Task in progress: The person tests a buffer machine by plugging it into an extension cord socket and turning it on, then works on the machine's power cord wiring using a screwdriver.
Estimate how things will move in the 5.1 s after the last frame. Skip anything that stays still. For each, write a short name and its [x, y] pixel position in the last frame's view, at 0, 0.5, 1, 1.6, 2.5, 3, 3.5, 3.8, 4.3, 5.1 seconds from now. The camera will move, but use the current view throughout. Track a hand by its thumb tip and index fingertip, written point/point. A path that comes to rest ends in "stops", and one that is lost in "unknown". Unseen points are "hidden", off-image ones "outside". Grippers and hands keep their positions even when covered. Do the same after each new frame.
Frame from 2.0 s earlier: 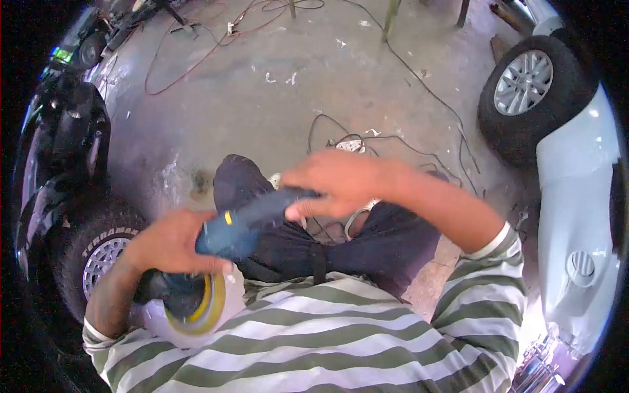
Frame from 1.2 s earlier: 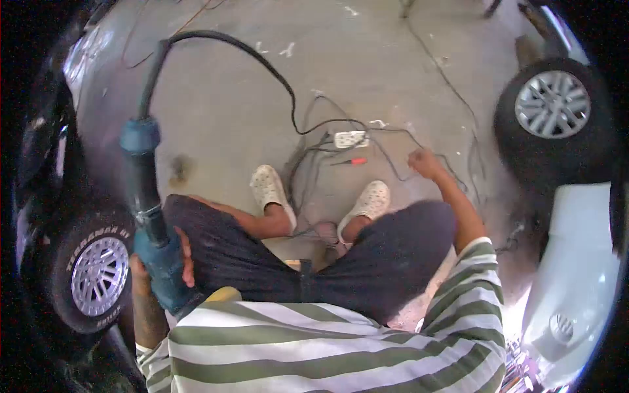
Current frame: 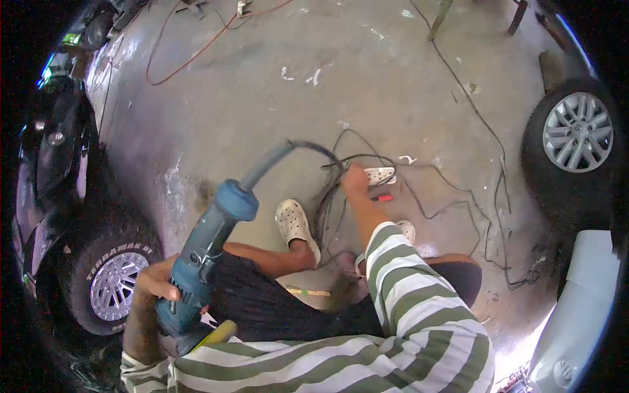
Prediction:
blue buffer machine with yellow pad: [197, 265] [193, 288] [205, 293] [203, 292] [204, 302] [127, 230] [139, 180] [144, 212] [188, 182] [215, 177]
white extension socket: [379, 176] [379, 176] [402, 175] [399, 175] [400, 184] stops
black power plug: hidden [350, 170] [395, 177] [406, 181] hidden hidden hidden hidden [390, 231] [390, 231]
left hand: [173, 295]/[207, 279] [196, 317]/[187, 294] [208, 319]/[195, 289] [206, 315]/[187, 287] [213, 321]/[194, 286] [175, 284]/[167, 263] [246, 376]/[255, 218] [203, 379]/[234, 245] [237, 275]/[260, 188] [265, 274]/[274, 202]
right hand: [340, 174]/[354, 167] [341, 172]/[353, 171] [392, 180]/[391, 182] [400, 184]/[404, 186] [263, 251]/[295, 215] [262, 277]/[257, 249] [291, 290]/[296, 268] [290, 274]/[290, 252] [274, 275]/[285, 240] [279, 273]/[299, 245]

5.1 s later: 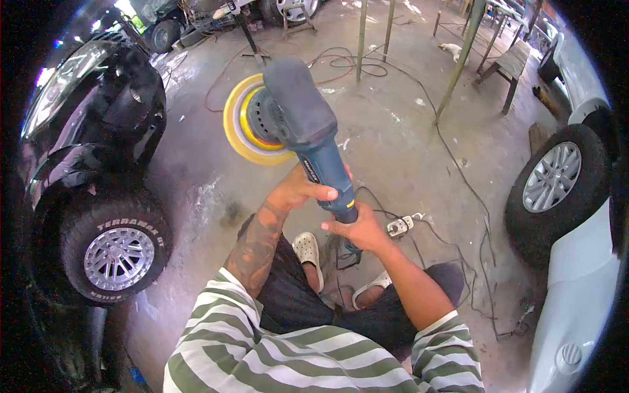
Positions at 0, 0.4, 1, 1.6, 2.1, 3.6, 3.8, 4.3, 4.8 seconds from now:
right hand: [323, 226]/[337, 217] [320, 226]/[332, 215] [320, 226]/[334, 217] [322, 220]/[333, 211] stops

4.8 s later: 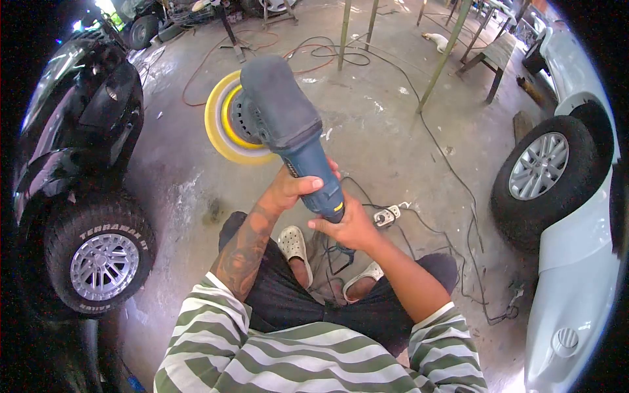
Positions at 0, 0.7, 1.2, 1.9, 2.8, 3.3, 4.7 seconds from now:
left hand: [318, 182]/[332, 163] [319, 189]/[332, 167] [318, 192]/[331, 166] [306, 184]/[320, 158] [322, 198]/[331, 167] stops
right hand: [311, 223]/[323, 201] [311, 223]/[321, 197] [311, 225]/[321, 200] [319, 216]/[310, 195] [308, 222]/[318, 198] [309, 223]/[319, 199] [309, 221]/[320, 192]

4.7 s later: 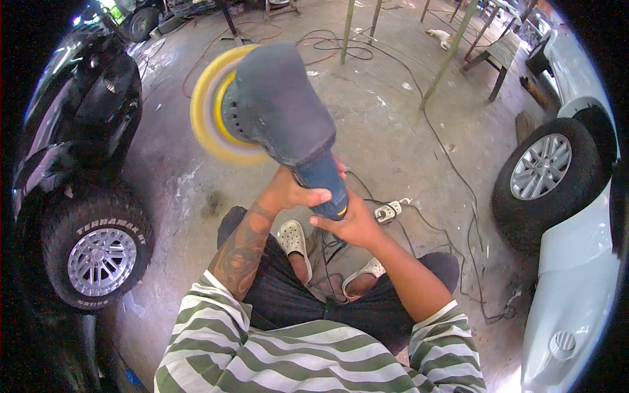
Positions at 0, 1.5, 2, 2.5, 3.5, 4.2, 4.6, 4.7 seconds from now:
blue buffer machine with yellow pad: [305, 152] [276, 228] [255, 288] [258, 261] [244, 271] [255, 279] [274, 283] [276, 282]
left hand: [327, 199]/[336, 166] [155, 215]/[165, 183] [169, 232]/[187, 184] [210, 265]/[228, 237] [214, 293]/[208, 235] [257, 336]/[264, 298] [225, 309]/[239, 258] [256, 255]/[264, 213]
right hand: [313, 218]/[323, 188] [317, 271]/[309, 228] [315, 288]/[292, 256] [314, 279]/[299, 242] [314, 286]/[310, 270] [323, 249]/[321, 236] [325, 234]/[319, 224] [327, 230]/[318, 215]

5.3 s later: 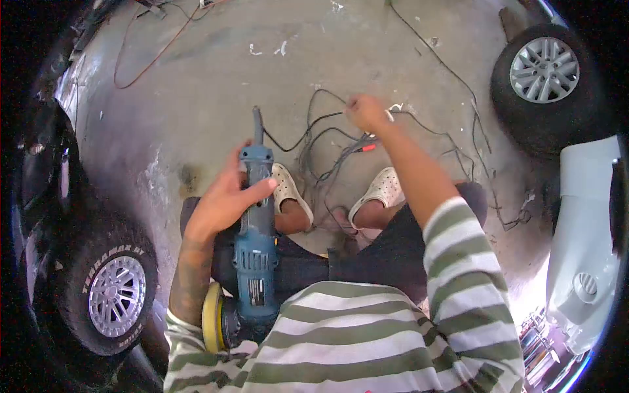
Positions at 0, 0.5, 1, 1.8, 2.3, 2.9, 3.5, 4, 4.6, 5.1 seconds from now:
blue buffer machine with yellow pad: [255, 255] [247, 233] [255, 245] [260, 263] stops
left hand: [280, 183]/[262, 162] [261, 168]/[227, 129] [273, 166]/[250, 130] [276, 193]/[273, 146] [274, 195]/[271, 144] [274, 196]/[271, 145] [273, 196]/[268, 145] stops
right hand: [349, 109]/[353, 104] [346, 145]/[347, 140] [331, 123]/[339, 121] [298, 159]/[301, 153] [287, 158]/[291, 152] [288, 162]/[289, 152] [283, 160]/[289, 154] [286, 159]/[291, 156] [284, 158]/[292, 157] [487, 391]/[471, 384]

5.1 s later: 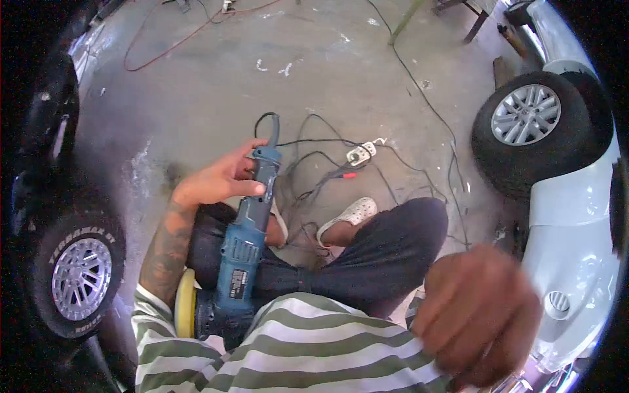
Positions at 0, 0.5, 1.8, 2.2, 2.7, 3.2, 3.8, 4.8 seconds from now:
red-handled screwdriver: [347, 176] [347, 176] [417, 105] [326, 105] hidden hidden [324, 186] [324, 186]
left hand: [262, 191]/[269, 144] [254, 186]/[256, 145] [261, 185]/[266, 154] [261, 187]/[266, 153] [250, 183]/[252, 148] [250, 175]/[248, 146] [255, 180]/[258, 148] [233, 147]/[232, 141]
right hand: [477, 357]/[459, 352] [414, 139]/[411, 139] [423, 119]/[422, 112] [331, 98]/[334, 95] [301, 164]/[304, 157] [298, 156]/[296, 153] [299, 126]/[303, 124] [243, 146]/[243, 136]

